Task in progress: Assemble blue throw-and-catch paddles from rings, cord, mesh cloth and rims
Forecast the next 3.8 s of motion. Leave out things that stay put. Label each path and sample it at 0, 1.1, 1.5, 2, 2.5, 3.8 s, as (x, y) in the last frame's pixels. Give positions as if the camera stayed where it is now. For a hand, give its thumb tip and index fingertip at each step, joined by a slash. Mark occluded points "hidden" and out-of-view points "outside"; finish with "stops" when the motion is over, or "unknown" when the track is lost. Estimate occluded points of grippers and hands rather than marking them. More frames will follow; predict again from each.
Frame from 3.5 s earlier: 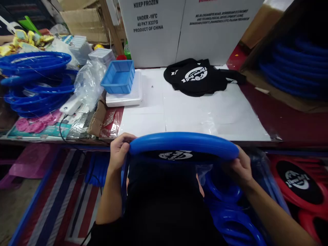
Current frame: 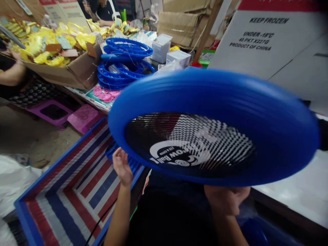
blue paddle with black mesh: (208, 128) (167, 185) (143, 180) (124, 175) (77, 177) (101, 199)
right hand: (210, 165)/(221, 164) (202, 177)/(196, 161) (178, 181)/(172, 169) (171, 176)/(166, 171) (168, 176)/(163, 172) (163, 169)/(161, 169)

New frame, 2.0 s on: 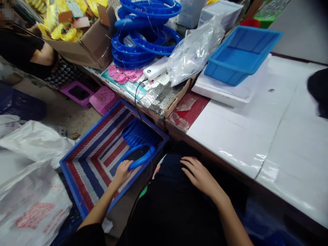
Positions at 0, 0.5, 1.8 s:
blue paddle with black mesh: (136, 157) (97, 153) (117, 171)
left hand: (130, 168)/(134, 162) (96, 159)/(82, 148) (116, 169)/(113, 168)
right hand: (183, 168)/(178, 163) (180, 168)/(175, 164) (175, 160)/(173, 159)

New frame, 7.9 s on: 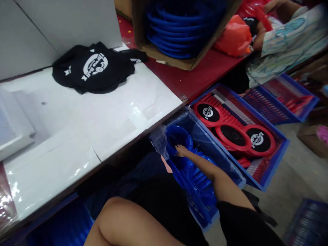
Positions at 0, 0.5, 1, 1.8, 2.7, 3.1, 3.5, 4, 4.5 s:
blue plastic ring with thin cord: (178, 140) (191, 137) (161, 91) (102, 117) (114, 120) (113, 120) stops
right hand: (170, 151)/(170, 146) (179, 156)/(180, 150) (149, 169)/(144, 156) (124, 137)/(118, 137) (114, 160)/(109, 160) (108, 143)/(106, 146) (109, 144)/(108, 148) (111, 142)/(108, 143) (114, 146)/(105, 148)

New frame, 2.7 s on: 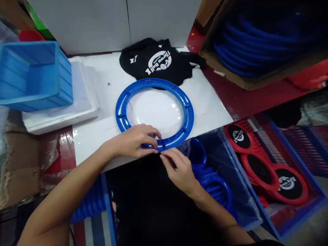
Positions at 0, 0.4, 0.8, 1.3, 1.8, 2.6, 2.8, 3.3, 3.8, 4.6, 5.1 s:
blue plastic ring with thin cord: (155, 114) (153, 114) (153, 114) (153, 113) (152, 113) (152, 112) (151, 113) (149, 117) (149, 116) (145, 116) (145, 116)
left hand: (157, 151)/(155, 151) (157, 143)/(157, 141) (156, 141)/(157, 142) (155, 141)/(156, 142) (153, 141)/(157, 140) (154, 141)/(157, 142) (159, 143)/(161, 141) (160, 145)/(162, 146) (157, 145)/(159, 146) (161, 143)/(162, 145) (161, 143)/(161, 145)
right hand: (163, 155)/(160, 154) (163, 138)/(160, 140) (164, 139)/(160, 142) (165, 138)/(160, 138) (169, 143)/(161, 142) (172, 138)/(165, 139) (172, 139)/(165, 140) (175, 143)/(173, 141) (175, 140)/(175, 147) (180, 135)/(177, 138) (176, 136)/(177, 139)

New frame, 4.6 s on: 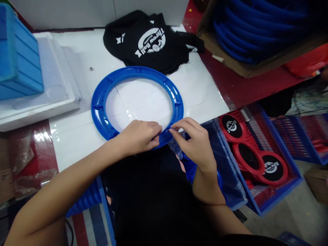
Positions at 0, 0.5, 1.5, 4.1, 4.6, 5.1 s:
blue plastic ring with thin cord: (137, 108) (139, 107) (140, 107) (135, 119) (136, 121) (134, 122)
left hand: (154, 137)/(154, 138) (153, 137)/(154, 139) (157, 139)/(155, 139) (152, 143)/(147, 140) (151, 145)/(146, 143) (148, 148)/(142, 145)
right hand: (173, 128)/(171, 131) (169, 129)/(170, 132) (166, 130)/(166, 138) unknown

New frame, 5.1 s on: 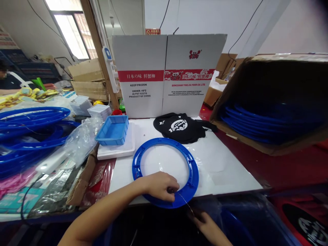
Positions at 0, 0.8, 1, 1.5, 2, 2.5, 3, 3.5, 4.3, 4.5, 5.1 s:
blue plastic ring with thin cord: (166, 172) (165, 167) (164, 169) (163, 166) (163, 165) (163, 166) (162, 166) (160, 167) (172, 163) (171, 163) (169, 162)
left hand: (174, 200)/(169, 195) (174, 199)/(171, 195) (175, 197)/(172, 196) (175, 196)/(171, 195) (174, 196)/(172, 196) (181, 195)/(175, 195) (179, 195)/(176, 196) (183, 192)/(181, 192) (180, 195)/(182, 196) (184, 194)/(185, 194) (181, 192)/(179, 193)

